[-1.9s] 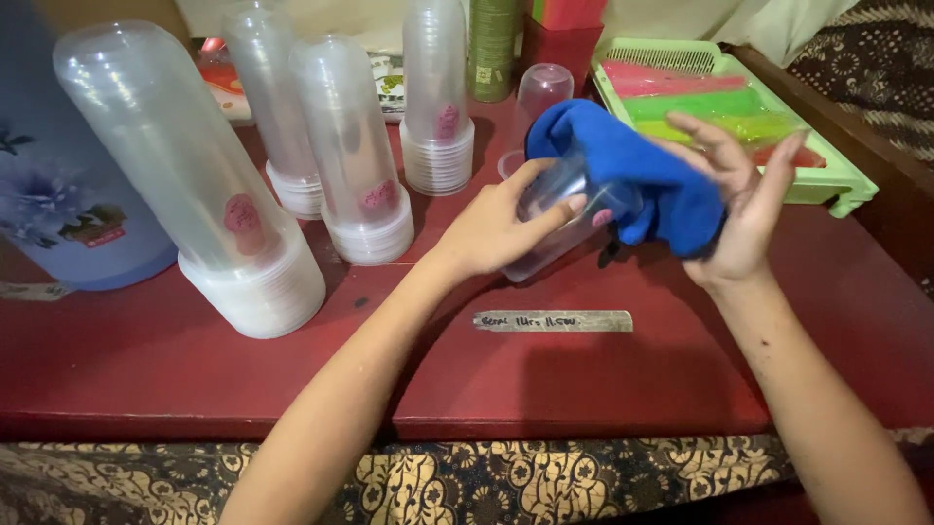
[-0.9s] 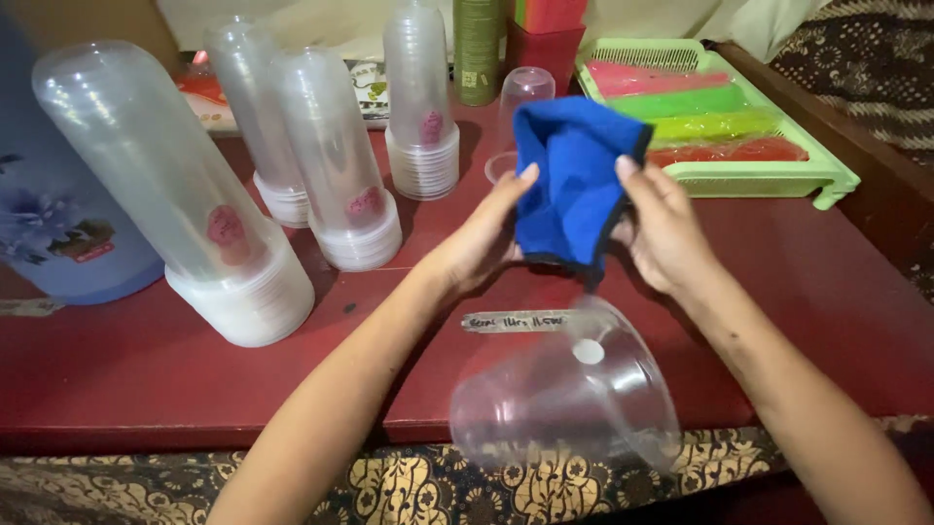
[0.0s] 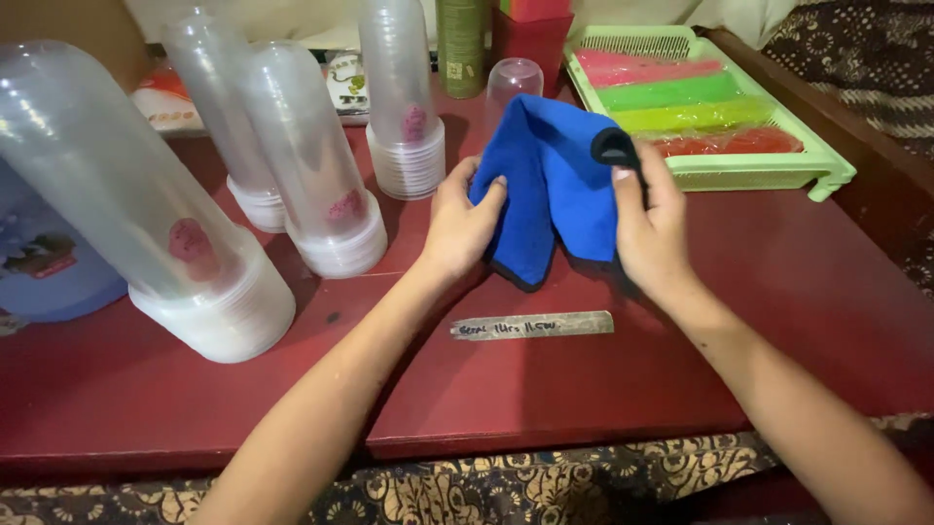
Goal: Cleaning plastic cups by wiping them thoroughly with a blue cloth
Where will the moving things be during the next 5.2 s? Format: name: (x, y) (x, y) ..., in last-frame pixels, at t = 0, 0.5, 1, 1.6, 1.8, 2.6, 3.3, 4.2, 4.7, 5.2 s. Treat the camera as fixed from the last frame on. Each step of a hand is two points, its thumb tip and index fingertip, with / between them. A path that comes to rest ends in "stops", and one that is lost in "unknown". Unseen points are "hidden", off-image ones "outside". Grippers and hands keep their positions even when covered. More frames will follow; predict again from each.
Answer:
blue cloth: (552, 182) (529, 186) (558, 182) (667, 126) (674, 128) (622, 118) (618, 185) (587, 187) (568, 192) (567, 199)
clear plastic cup: (512, 90) (512, 90) (512, 90) (512, 90) (512, 90) (562, 171) (549, 220) (546, 174) (526, 165) (523, 174)
left hand: (503, 176)/(503, 166) (508, 146)/(528, 164) (502, 162)/(514, 158) (515, 161)/(553, 131) (531, 151)/(561, 125) (562, 227)/(538, 134) (554, 239)/(549, 185) (526, 144)/(572, 170) (558, 145)/(580, 154) (542, 180)/(541, 167)
right hand: (626, 167)/(611, 141) (510, 269)/(505, 207) (606, 177)/(602, 154) (727, 114)/(713, 119) (737, 114)/(719, 119) (642, 175)/(652, 132) (658, 190)/(627, 113) (545, 271)/(530, 208) (560, 255)/(554, 177) (557, 254)/(547, 188)

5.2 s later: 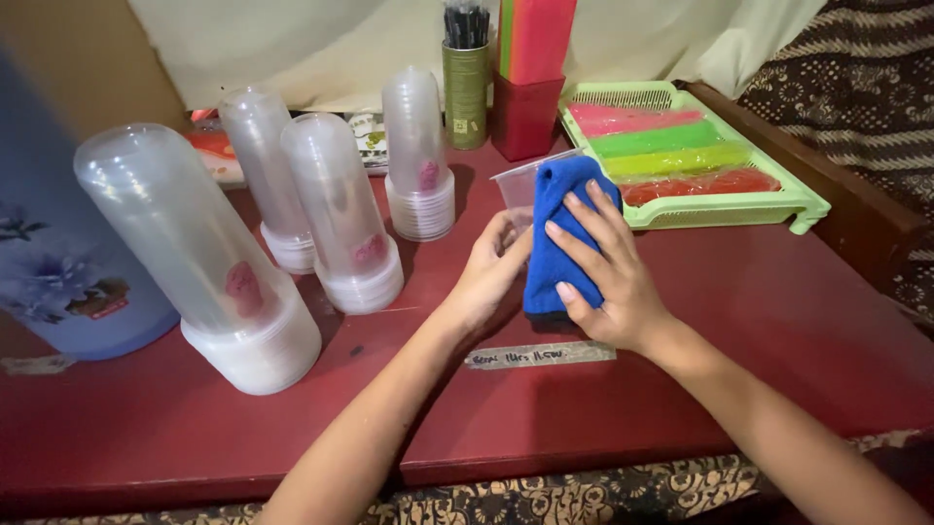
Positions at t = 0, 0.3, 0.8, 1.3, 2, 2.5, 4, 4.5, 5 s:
blue cloth: (565, 238) (561, 235) (556, 231) (552, 230) (571, 231) (578, 231) stops
clear plastic cup: (525, 216) (527, 215) (522, 207) (514, 204) (535, 222) (550, 213) (547, 230) (534, 228) (538, 225)
left hand: (542, 221)/(541, 209) (563, 236)/(532, 210) (532, 214)/(528, 211) (518, 208)/(499, 193) (545, 246)/(514, 210) (522, 212)/(517, 181) (528, 227)/(510, 185) (531, 231)/(524, 202) (510, 200)/(513, 175)
right hand: (559, 286)/(547, 228) (557, 281)/(551, 221) (559, 271)/(573, 197) (554, 254)/(599, 192) (569, 250)/(597, 188) (574, 251)/(623, 189) (598, 238)/(609, 190) (578, 246)/(602, 185) (583, 247)/(601, 190)

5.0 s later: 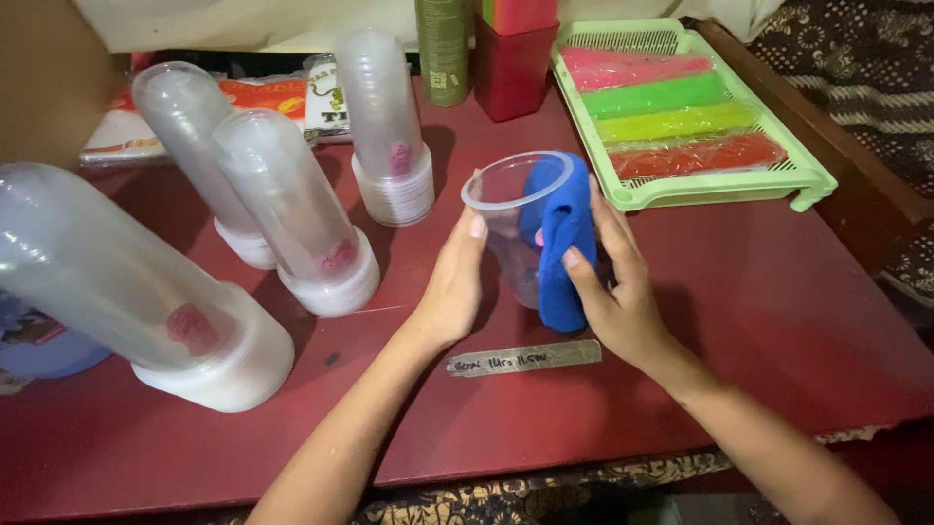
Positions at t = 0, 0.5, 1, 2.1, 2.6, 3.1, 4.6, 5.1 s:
blue cloth: (563, 241) (564, 238) (569, 238) (561, 242) (561, 244) (551, 249) (553, 257) (558, 257)
clear plastic cup: (520, 227) (525, 221) (532, 222) (522, 224) (522, 223) (514, 224) (521, 245) (528, 244)
left hand: (487, 210)/(492, 169) (525, 237)/(500, 186) (503, 225)/(502, 190) (538, 244)/(489, 191) (538, 242)/(489, 194) (484, 225)/(478, 175) (473, 222)/(487, 197) (501, 232)/(500, 190)
right hand: (569, 253)/(591, 190) (575, 262)/(592, 200) (584, 247)/(602, 189) (568, 265)/(589, 200) (568, 266)/(589, 203) (558, 268)/(577, 199) (549, 285)/(574, 207) (552, 285)/(588, 205)

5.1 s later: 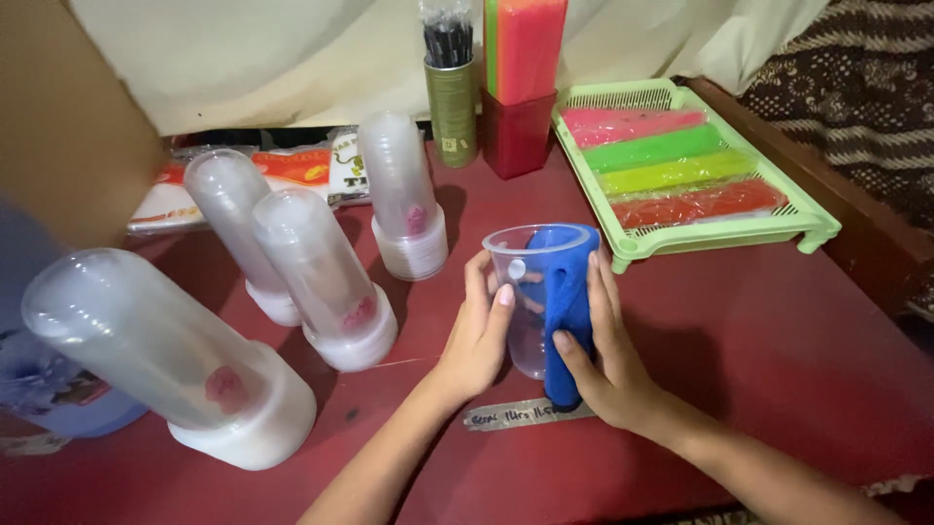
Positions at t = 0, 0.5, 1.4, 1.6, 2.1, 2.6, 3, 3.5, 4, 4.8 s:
left hand: (509, 288)/(507, 248) (540, 304)/(507, 243) (531, 302)/(516, 251) (524, 302)/(518, 252) (529, 297)/(499, 238) (509, 289)/(498, 238) (497, 287)/(483, 239) (507, 284)/(494, 248) (530, 288)/(520, 270) (536, 301)/(511, 248)
right hand: (560, 336)/(590, 260) (552, 335)/(573, 263) (571, 332)/(595, 263) (554, 339)/(573, 264) (557, 338)/(579, 264) (565, 325)/(585, 255) (555, 336)/(574, 261) (568, 315)/(584, 245) (574, 312)/(586, 245) (574, 325)/(594, 256)

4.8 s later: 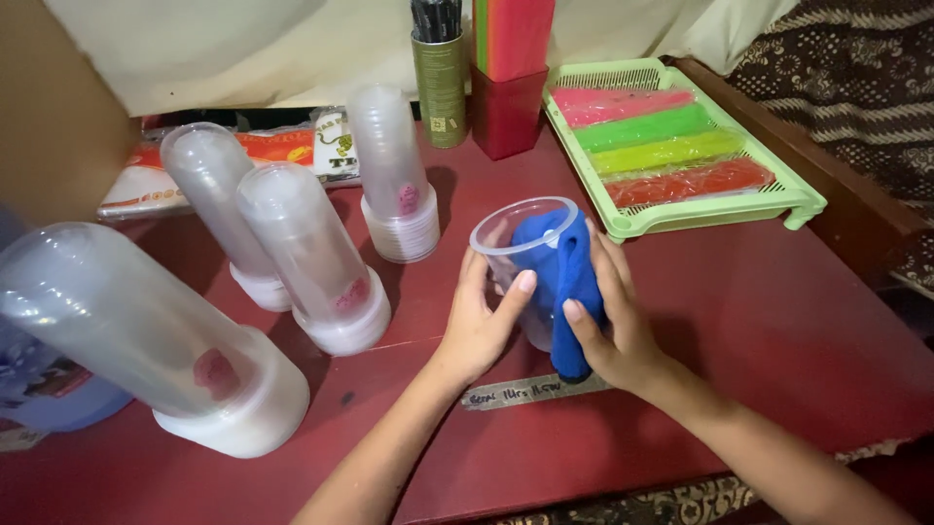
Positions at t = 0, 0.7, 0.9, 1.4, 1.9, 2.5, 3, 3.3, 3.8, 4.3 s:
blue cloth: (568, 289) (572, 284) (568, 286) (535, 289) (533, 310) (548, 306) (667, 253) (604, 294) (593, 296) (536, 349)
clear plastic cup: (528, 268) (533, 261) (531, 260) (499, 239) (512, 244) (520, 265) (551, 295) (549, 299) (535, 279) (438, 222)
left hand: (533, 279)/(506, 227) (531, 270)/(493, 221) (535, 273)/(512, 235) (485, 243)/(481, 239) (499, 251)/(504, 260) (508, 260)/(505, 246) (569, 319)/(529, 238) (565, 342)/(551, 240) (550, 332)/(530, 222) (469, 226)/(376, 190)
right hand: (572, 302)/(592, 232) (574, 296)/(596, 227) (563, 306)/(586, 235) (527, 360)/(507, 316) (513, 380)/(489, 373) (539, 401)/(522, 294) (622, 295)/(603, 264) (597, 329)/(574, 236) (572, 337)/(576, 261) (516, 375)/(498, 322)

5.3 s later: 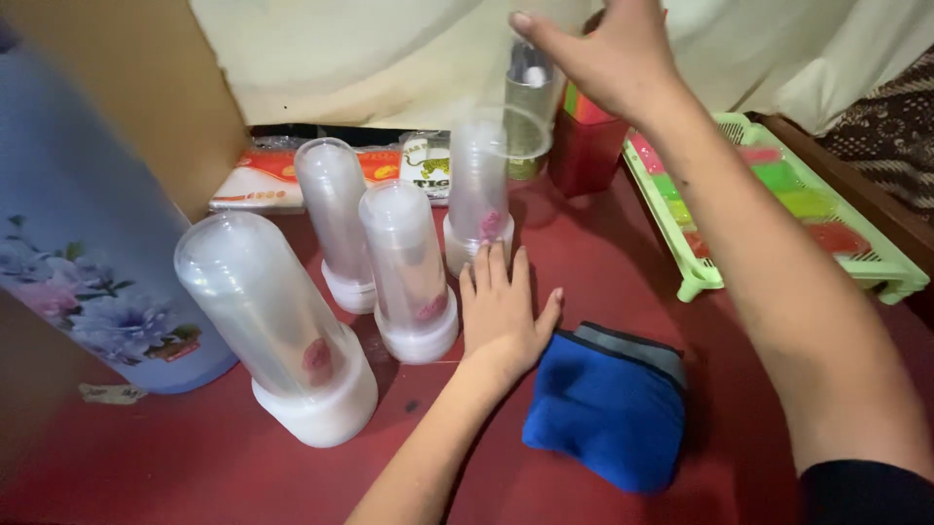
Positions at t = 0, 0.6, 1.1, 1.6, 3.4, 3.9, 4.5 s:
clear plastic cup: (525, 90) (482, 139) (465, 198) (472, 187) stops
clear plastic cup: (336, 209) (336, 209) (336, 209) (336, 209) hidden (631, 210) (632, 228)
left hand: (558, 291)/(519, 250) (557, 302)/(521, 261) (555, 300)/(518, 271) (551, 301)/(523, 254) (565, 271)/(495, 213) (584, 303)/(535, 222) (592, 317)/(544, 243)
right hand: (518, 19)/outside (416, 80)/(482, 35) (391, 158)/(469, 112) (247, 136)/(325, 93) unknown

